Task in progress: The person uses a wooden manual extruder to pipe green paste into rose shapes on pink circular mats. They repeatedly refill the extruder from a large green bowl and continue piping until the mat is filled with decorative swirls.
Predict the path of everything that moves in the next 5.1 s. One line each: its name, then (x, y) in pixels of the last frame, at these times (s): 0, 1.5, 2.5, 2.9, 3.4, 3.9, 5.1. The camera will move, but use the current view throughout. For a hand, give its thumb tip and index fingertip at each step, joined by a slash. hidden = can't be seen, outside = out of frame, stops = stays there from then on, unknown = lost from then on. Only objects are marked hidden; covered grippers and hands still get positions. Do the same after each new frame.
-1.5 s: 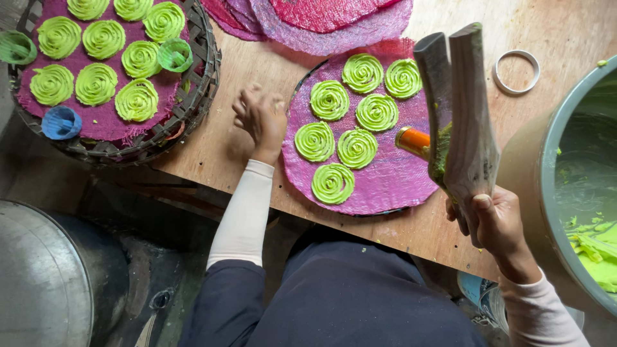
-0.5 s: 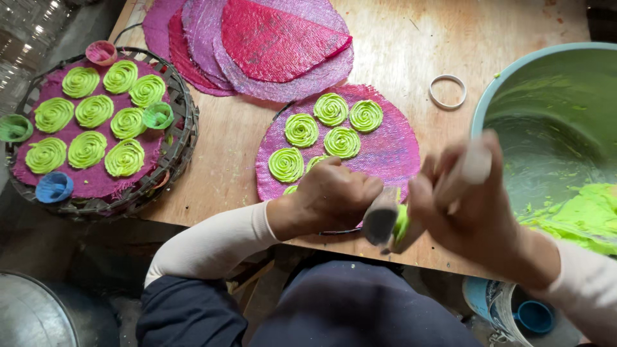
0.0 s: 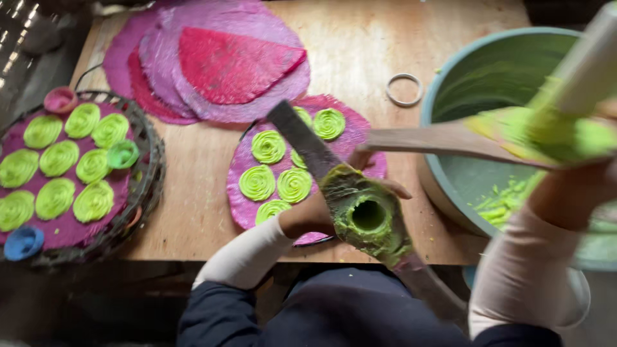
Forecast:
wooden extruder half with orange barrel: (366, 214) (533, 152) (525, 147) (575, 165) (558, 114) (566, 116) (508, 62)
wooden extruder half with white plunger: (550, 135) (539, 96) (515, 92) (553, 96) (536, 69) (550, 62) (527, 33)
paste-covered spreading knife with wooden handle: hidden (610, 217) outside outside outside (560, 214) (599, 218)
left hand: (380, 229)/(392, 188) (540, 143)/(559, 113) (531, 140)/(547, 112) (566, 144)/(582, 131) (584, 110)/(565, 105) (579, 109)/(592, 78) (532, 71)/(528, 44)
right hand: (535, 92)/(534, 97) outside/(600, 218) outside outside outside (564, 240)/(533, 235) (595, 242)/(591, 225)

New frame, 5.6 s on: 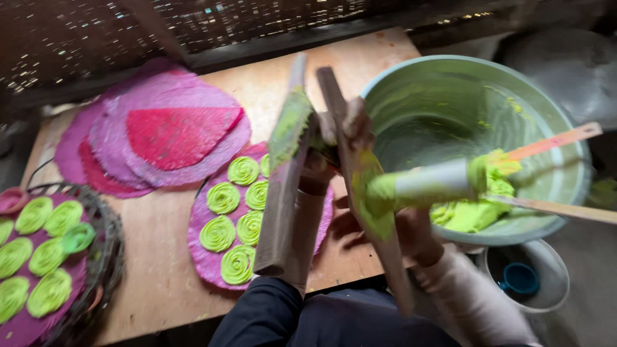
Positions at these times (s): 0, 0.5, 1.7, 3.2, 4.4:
wooden extruder half with orange barrel: (287, 140) (284, 198) (280, 229) (261, 249) (246, 248)
wooden extruder half with white plunger: (374, 193) (399, 195) (296, 207) (279, 228) (265, 231)
left hand: (318, 172)/(333, 142) (296, 196)/(283, 183) (171, 200)/(207, 164) (165, 225)/(183, 202) (159, 222)/(176, 200)
right hand: (426, 187)/(368, 195) (416, 201)/(389, 171) (350, 222)/(339, 236) (332, 231)/(350, 237) (308, 242)/(320, 227)

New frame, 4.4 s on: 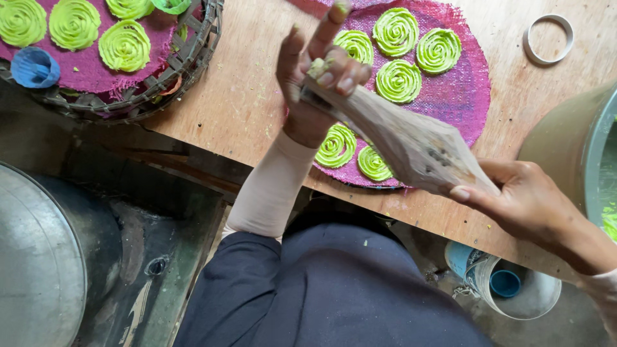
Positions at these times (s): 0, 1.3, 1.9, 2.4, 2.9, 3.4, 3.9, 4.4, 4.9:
wooden extruder half with orange barrel: (381, 149) (420, 156) (437, 156) (584, 139) (555, 160) (433, 140) outside (373, 134) (366, 134)
wooden extruder half with white plunger: (424, 149) (461, 169) (482, 173) outside (614, 172) (483, 142) (409, 125) (402, 119) (404, 124)
pink round mat with green swirls on a thin tray: (393, 94) (393, 94) (393, 94) (393, 94) (389, 101) (388, 111) stops
left hand: (292, 30)/(341, 12) (383, 182)/(380, 173) (382, 181)/(385, 180) (439, 193)/(457, 163) (413, 192)/(426, 177) (360, 80)/(343, 6) (298, 34)/(316, 57) (284, 31)/(297, 61) (269, 21)/(280, 60)
right hand: (454, 192)/(464, 175) (484, 214)/(475, 213) (503, 221)/(486, 217) outside/(553, 217) (603, 240)/(545, 233) (516, 199)/(479, 205) (450, 137)/(450, 175) (435, 136)/(460, 172) (442, 143)/(467, 172)

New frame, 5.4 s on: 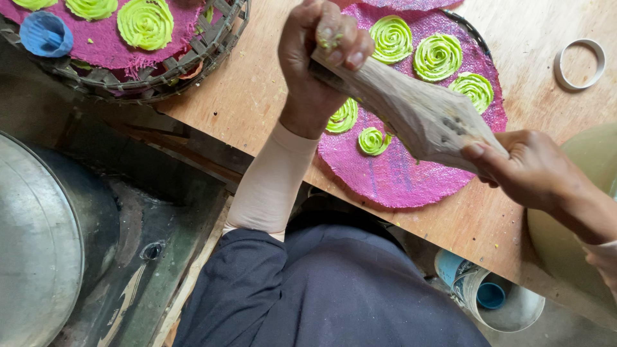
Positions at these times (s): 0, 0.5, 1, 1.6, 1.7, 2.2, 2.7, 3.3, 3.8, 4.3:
wooden extruder half with orange barrel: (390, 125) (387, 125) (387, 111) (397, 110) (398, 110) (405, 114) (376, 164) (527, 280) outside outside
wooden extruder half with white plunger: (436, 120) (441, 130) (429, 115) (433, 106) (434, 106) (442, 113) (395, 144) outside outside outside
left hand: outside/(316, 40) (325, 17)/(328, 56) (323, 10)/(355, 14) (377, 100)/(380, 102) (377, 119)/(380, 106) (371, 165)/(364, 123) (422, 163)/(439, 113) (543, 236)/(530, 236) outside outside
right hand: (464, 146)/(492, 177) (473, 156)/(499, 185) (457, 137)/(469, 161) (461, 135)/(465, 149) (464, 135)/(465, 145) (464, 143)/(470, 148) (458, 194)/(509, 141) outside outside outside

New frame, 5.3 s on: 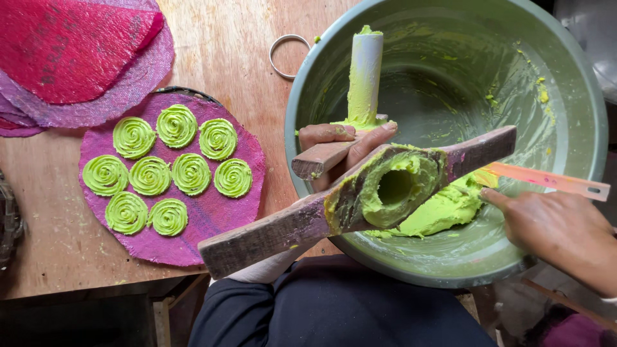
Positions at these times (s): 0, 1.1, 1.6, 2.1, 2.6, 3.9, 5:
wooden extruder half with orange barrel: (390, 187) (393, 183) (391, 181) (388, 182) (387, 183) (384, 179) (361, 92)
wooden extruder half with white plunger: (362, 125) (370, 119) (368, 118) (365, 124) (366, 134) (351, 129) (310, 27)
paste-covered spreading knife with wooden handle: (496, 200) (476, 219) (468, 222) (488, 201) (510, 226) (506, 244) (482, 290)
left hand: (408, 157)/(396, 138) (415, 163)/(406, 131) (414, 158)/(405, 128) (413, 165)/(403, 131) (409, 172)/(400, 132) (406, 193)/(391, 139) (384, 102)/(368, 62)
right hand: (527, 218)/(487, 188) (491, 236)/(450, 210) (493, 226)/(456, 207) (485, 220)/(456, 189) (475, 211)/(479, 212) (525, 253)/(499, 223) (491, 285)/(512, 262)

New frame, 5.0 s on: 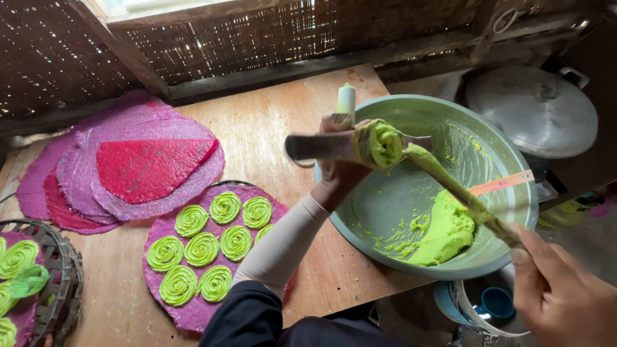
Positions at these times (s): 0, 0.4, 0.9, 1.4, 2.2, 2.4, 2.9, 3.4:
wooden extruder half with orange barrel: (376, 145) (356, 140) (380, 159) (376, 132) (240, 143) (248, 162) (260, 169) (254, 177)
wooden extruder half with white plunger: (342, 116) (331, 114) (349, 126) (341, 109) (325, 179) (311, 211) (311, 228) (338, 189)
paste-covered spreading knife with wooden handle: (482, 214) (413, 252) (438, 193) (434, 218) (504, 218) (452, 222) (416, 215) (422, 221)
left hand: (391, 148)/(377, 128) (367, 150)/(360, 129) (399, 156)/(390, 139) (384, 145)/(373, 132) (270, 154)/(276, 142) (263, 176)/(274, 168) (275, 185)/(286, 179) (284, 175)/(288, 160)
right hand: (510, 254)/(513, 227) (428, 270)/(413, 258) (447, 220)/(455, 199) (448, 238)/(447, 219) (525, 234)/(516, 218) (481, 233)/(472, 215) (429, 223)/(419, 204) (442, 234)/(434, 219)

